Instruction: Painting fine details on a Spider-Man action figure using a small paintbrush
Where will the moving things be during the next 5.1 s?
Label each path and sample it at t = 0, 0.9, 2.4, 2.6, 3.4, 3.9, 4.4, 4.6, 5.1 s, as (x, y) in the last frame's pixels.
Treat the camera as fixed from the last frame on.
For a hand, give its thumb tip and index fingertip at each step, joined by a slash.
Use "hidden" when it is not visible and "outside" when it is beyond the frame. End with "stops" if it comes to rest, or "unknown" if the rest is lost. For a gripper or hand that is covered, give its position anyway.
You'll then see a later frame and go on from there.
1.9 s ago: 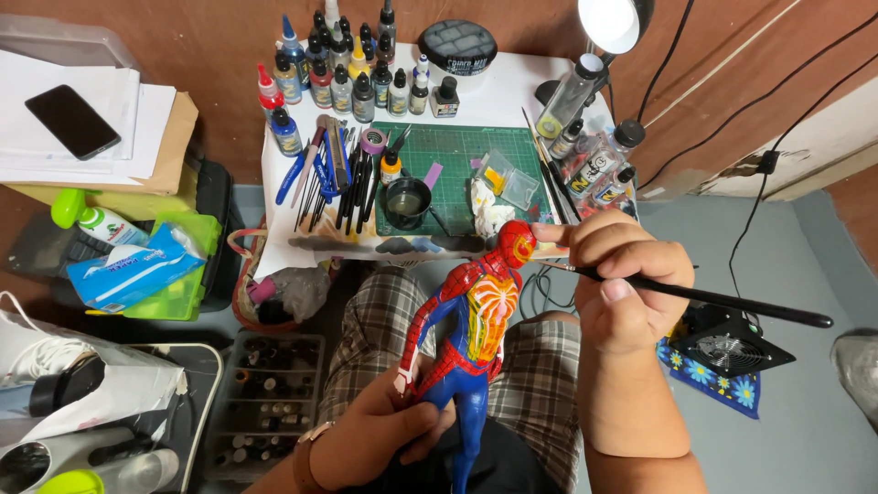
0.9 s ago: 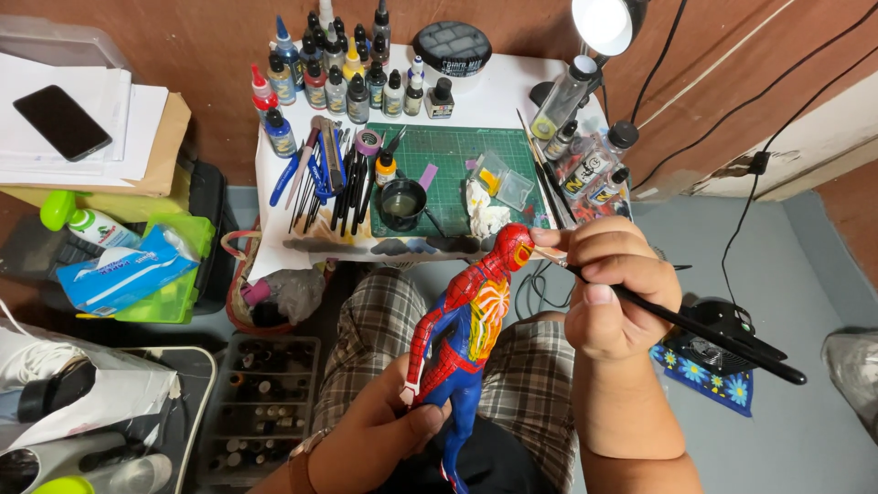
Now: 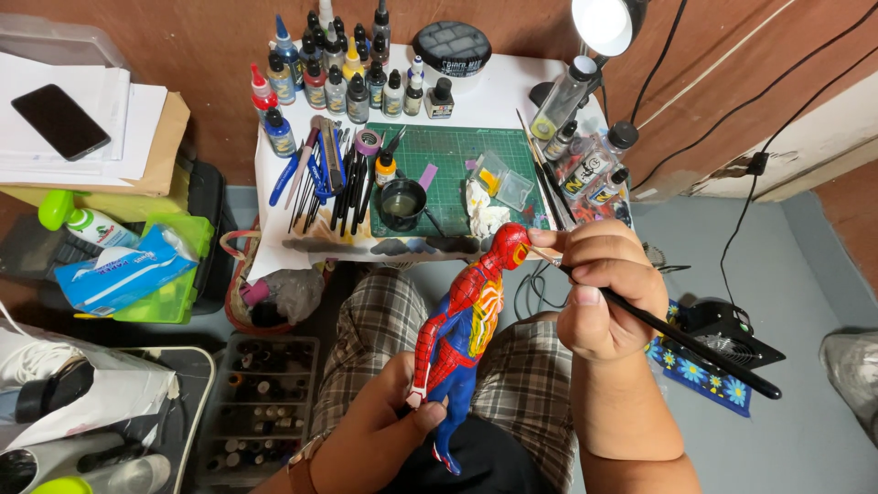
Spider-Man action figure: (462, 346) (454, 346) (474, 360) (474, 361) (338, 307) (355, 323) (367, 319) (370, 317) (369, 307)
long black paintbrush: (653, 322) (662, 262) (691, 308) (688, 308) (424, 181) (415, 189) stops
left hand: (440, 409)/(439, 397) (405, 394)/(448, 365) (426, 388)/(454, 398) (428, 389)/(462, 397) (308, 355)/(353, 325) (319, 355)/(366, 322) (338, 349)/(376, 328) (342, 344)/(376, 339) (341, 335)/(376, 342)
right hand: (587, 286)/(582, 278) (598, 256)/(588, 245) (647, 298)/(643, 282) (644, 298)/(640, 282) (415, 186)/(414, 179) (409, 198)/(407, 194) (408, 204)/(405, 194) (410, 206)/(406, 210) (404, 206)/(398, 211)

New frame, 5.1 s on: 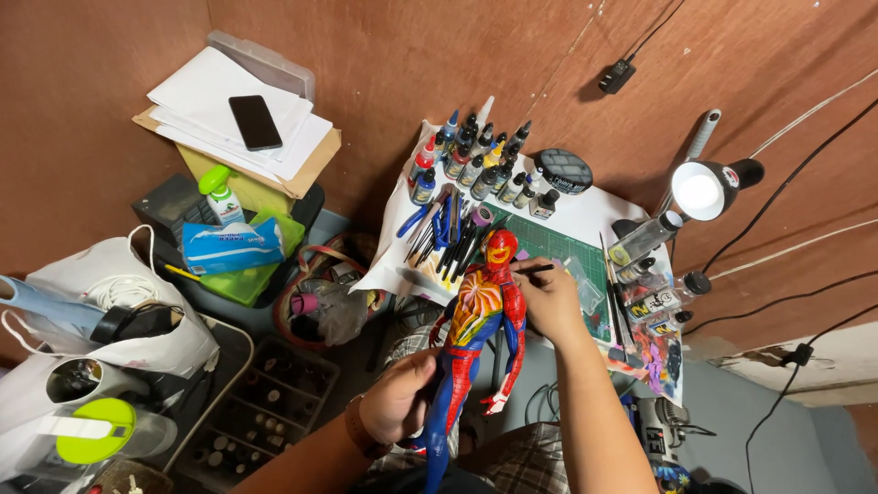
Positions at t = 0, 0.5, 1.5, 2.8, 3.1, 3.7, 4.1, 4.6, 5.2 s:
Spider-Man action figure: (465, 343) (457, 337) (469, 358) (527, 421) stops
long black paintbrush: (528, 269) (529, 268) (616, 322) (702, 470) (698, 479) (691, 472) stops
left hand: (435, 358)/(458, 376) (429, 355)/(455, 360) (448, 374)/(473, 368) (496, 425)/(514, 425) stops
right hand: (513, 273)/(506, 275) (520, 271)/(516, 266) (606, 318)/(600, 315) (666, 430)/(676, 428) (658, 430)/(668, 428) (654, 422)/(662, 421) (652, 420)/(658, 419) stops

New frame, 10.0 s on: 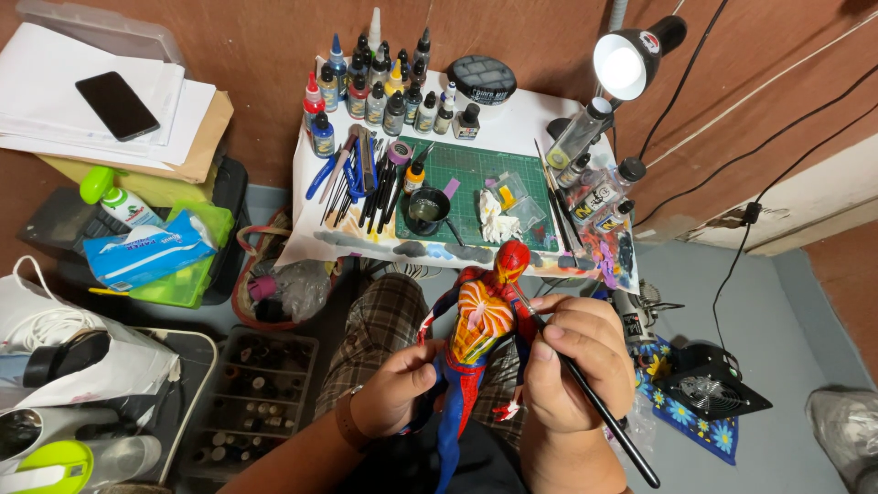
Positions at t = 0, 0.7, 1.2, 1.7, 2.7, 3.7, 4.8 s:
Spider-Man action figure: (468, 357) (468, 348) (474, 344) (480, 352) (486, 365) (488, 364) (469, 345)
long black paintbrush: (584, 383) (616, 366) (625, 316) (646, 295) (695, 251) (679, 247) (686, 231)
left hand: (434, 370)/(461, 360) (434, 366)/(463, 355) (441, 367)/(461, 357) (446, 372)/(460, 363) (447, 380)/(461, 373) (448, 380)/(465, 374) (435, 363)/(468, 356)
right hand: (543, 343)/(551, 336) (576, 333)/(582, 324) (599, 296)/(595, 287) (629, 289)/(609, 275) (645, 256)/(625, 255) (620, 255)/(606, 254) (668, 227)/(637, 225)

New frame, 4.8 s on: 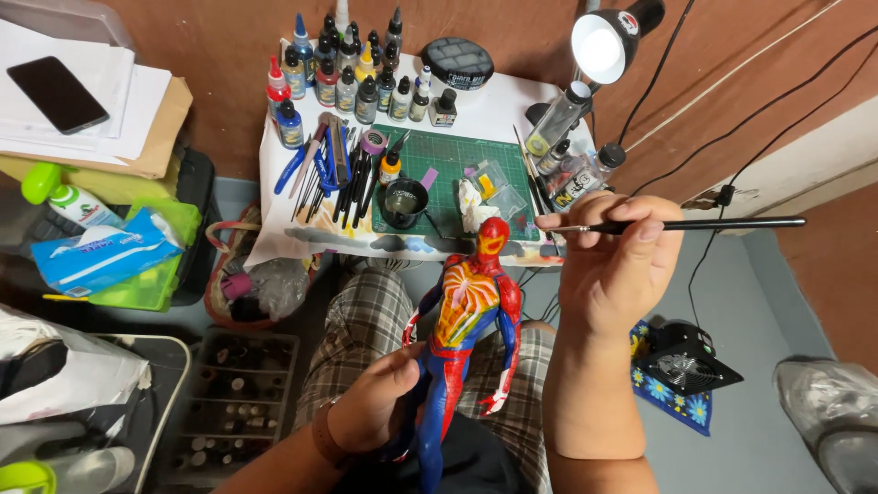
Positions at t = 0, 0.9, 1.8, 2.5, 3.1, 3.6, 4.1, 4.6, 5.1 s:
Spider-Man action figure: (451, 343) (412, 316) (416, 316) (434, 333) (445, 344) stops
long black paintbrush: (672, 225) (533, 199) (547, 205) (608, 322) (598, 336) (594, 346) stops
left hand: (416, 364)/(451, 354) (387, 342)/(412, 328) (386, 334)/(421, 352) (402, 351)/(430, 339) (410, 362)/(432, 345) (412, 365)/(437, 357) (412, 364)/(437, 349) (414, 364)/(437, 351) (413, 365)/(436, 361)
right hand: (654, 221)/(622, 219) (509, 201)/(505, 204) (523, 201)/(521, 199) (555, 299)/(564, 289) (544, 303)/(552, 298) (538, 309)/(550, 304) (538, 307)/(547, 303) (534, 306)/(542, 299) (533, 306)/(541, 299)

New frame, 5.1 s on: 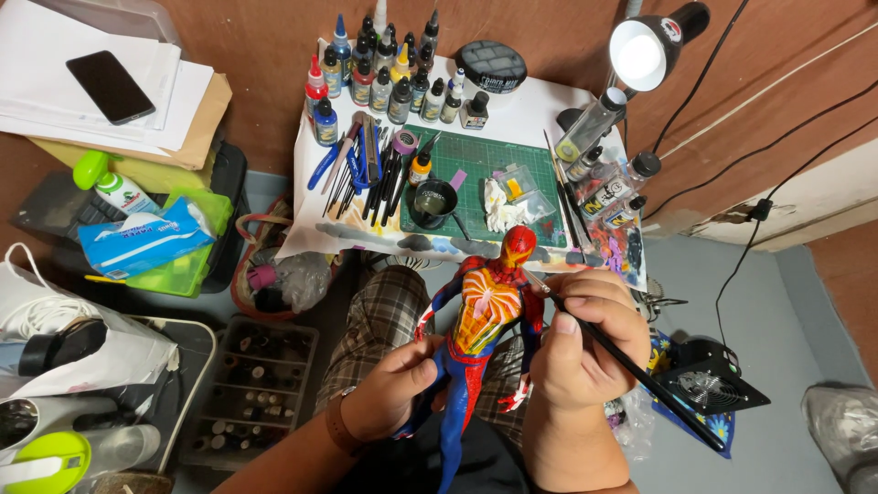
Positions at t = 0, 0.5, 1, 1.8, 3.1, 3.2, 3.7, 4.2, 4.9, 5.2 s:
Spider-Man action figure: (469, 349) (470, 349) (456, 346) (425, 324) (453, 350) stops
long black paintbrush: (623, 358) (624, 359) (650, 337) (592, 245) (604, 369) stops
left hand: (436, 365)/(457, 363) (435, 366)/(460, 357) (425, 365)/(448, 345) (398, 347)/(422, 327) (421, 366)/(443, 350) stops
right hand: (564, 314)/(572, 307) (566, 314)/(574, 308) (598, 305)/(608, 298) (560, 224)/(562, 226) (550, 328)/(558, 319) stops

